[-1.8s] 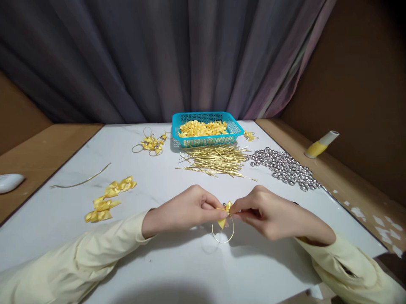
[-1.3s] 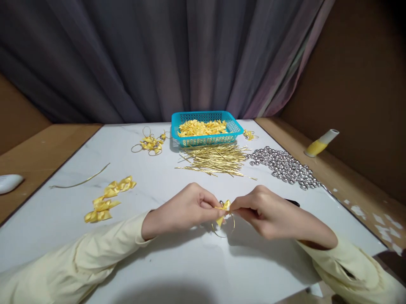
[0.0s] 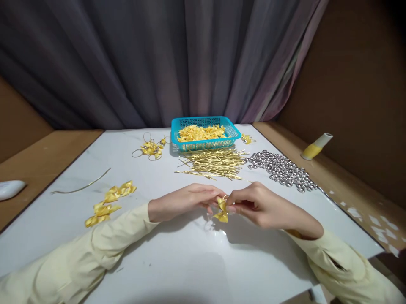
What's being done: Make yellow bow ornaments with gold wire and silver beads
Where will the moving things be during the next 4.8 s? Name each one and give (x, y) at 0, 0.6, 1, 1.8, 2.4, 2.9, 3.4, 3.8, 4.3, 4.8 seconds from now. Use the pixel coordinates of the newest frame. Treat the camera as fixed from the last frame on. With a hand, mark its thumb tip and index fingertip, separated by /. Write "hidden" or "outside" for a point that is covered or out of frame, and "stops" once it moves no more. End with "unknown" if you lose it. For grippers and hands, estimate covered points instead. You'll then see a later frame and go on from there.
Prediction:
yellow bow ornament with gold loop: (222, 209) (218, 206) (220, 208) (215, 209) (213, 207) (213, 207) (214, 208) stops
black thread snips: hidden hidden hidden hidden (268, 199) (243, 224) (236, 224) stops
left hand: (221, 193)/(233, 202) (218, 200)/(225, 202) (216, 211)/(223, 204) (215, 206)/(218, 208) (211, 207)/(214, 204) (212, 205)/(216, 203) (213, 206)/(217, 203) (214, 205)/(218, 202) (215, 205)/(218, 200) (216, 205)/(217, 198)
right hand: (234, 209)/(230, 215) (234, 206)/(234, 214) (234, 208)/(234, 215) (237, 206)/(229, 206) (278, 207)/(272, 207) (247, 229)/(241, 231) (233, 224)/(230, 231) (231, 220)/(226, 228) (231, 218)/(226, 225) (230, 215)/(226, 223)

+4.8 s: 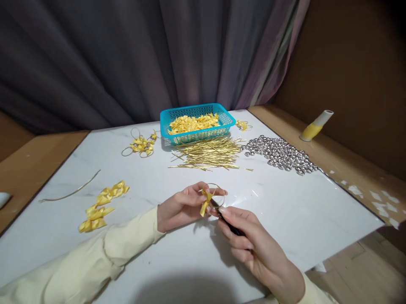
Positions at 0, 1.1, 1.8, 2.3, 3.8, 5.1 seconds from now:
yellow bow ornament with gold loop: (207, 201) (207, 201) (207, 201) (207, 201) (206, 198) (207, 209)
left hand: (207, 200)/(207, 193) (208, 200)/(208, 194) (208, 200)/(208, 194) (207, 201)/(206, 194) (206, 197)/(207, 192) (207, 198)/(210, 208)
right hand: (223, 210)/(220, 218) (223, 209)/(220, 218) (223, 209)/(220, 217) (223, 208)/(221, 218) (227, 206)/(223, 215) (204, 213)/(203, 213)

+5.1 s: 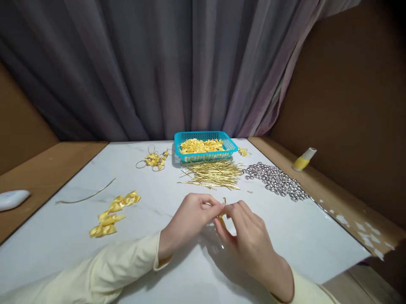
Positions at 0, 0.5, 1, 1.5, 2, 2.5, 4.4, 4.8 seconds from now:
yellow bow ornament with gold loop: (222, 215) (222, 218) (220, 211) (220, 220) (219, 230) (221, 201) (243, 151) (243, 151)
left hand: (223, 207)/(224, 215) (218, 207)/(223, 213) (219, 198)/(221, 209) (225, 208)/(228, 217) (230, 218)/(232, 212) (234, 210)/(232, 198) unknown
right hand: (220, 218)/(220, 218) (219, 219)/(219, 219) (230, 207)/(228, 211) (225, 218)/(228, 206) (223, 235)/(226, 203) (238, 208)/(238, 204) (306, 200)/(302, 210) (259, 238)/(255, 231)

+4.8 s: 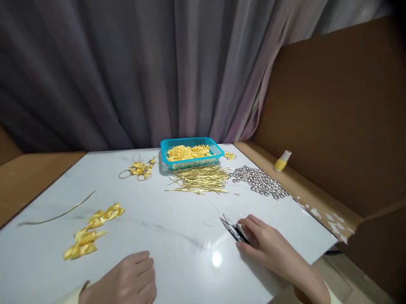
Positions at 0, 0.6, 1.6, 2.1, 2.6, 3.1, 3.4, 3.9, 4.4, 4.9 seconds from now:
black thread snips: (236, 232) hidden (250, 221) stops
thin thread with needle: (211, 220) (211, 223) (221, 207) (215, 213) (215, 215) (208, 216) (201, 210) (193, 179) (201, 174) (201, 182)
left hand: (155, 284)/outside (156, 273)/(147, 295) (222, 215)/(221, 230) (199, 207)/(204, 221) (194, 213)/(196, 221) (189, 221)/(194, 226) (182, 230)/(191, 236) (208, 190)/(215, 186) (205, 181)/(203, 187) (204, 185)/(200, 194)
right hand: (244, 240)/(241, 233) (226, 227)/(218, 224) (219, 203)/(224, 199) (228, 207)/(225, 205) (230, 206)/(234, 208) (223, 201)/(226, 204) (223, 197)/(225, 202) (208, 184)/(201, 177) (220, 181)/(208, 176) (210, 190)/(204, 196)

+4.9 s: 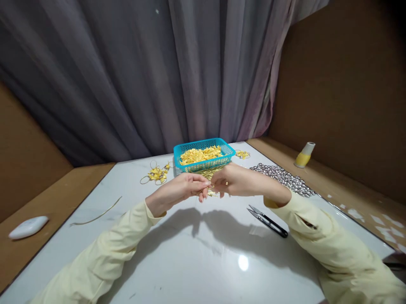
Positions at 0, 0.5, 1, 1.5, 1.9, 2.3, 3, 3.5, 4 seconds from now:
left hand: (211, 185)/(208, 194) (209, 181)/(206, 188) (211, 180)/(213, 185) (212, 188)/(213, 193) (211, 182)/(212, 188) (209, 180)/(212, 184) (208, 180)/(211, 182) stops
right hand: (219, 190)/(213, 196) (219, 183)/(219, 193) (220, 185)/(223, 193) (222, 186)/(222, 191) (213, 186)/(212, 190) (215, 182)/(216, 187) (213, 181)/(214, 185) (212, 184)/(206, 189) (210, 183)/(208, 187)

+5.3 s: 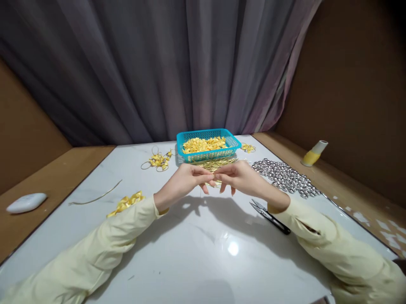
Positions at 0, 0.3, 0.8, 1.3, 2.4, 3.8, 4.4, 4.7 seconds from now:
thin thread with needle: (214, 176) (219, 186) (220, 190) (219, 189) (218, 202) stops
left hand: (215, 176)/(217, 183) (219, 188)/(223, 195) (220, 191)/(223, 197) (219, 195)/(221, 202) (216, 207)/(217, 213) (217, 207)/(221, 212) stops
right hand: (216, 177)/(211, 183) (225, 190)/(217, 192) (224, 193)/(216, 197) (225, 193)/(219, 194) (229, 201)/(221, 203) stops

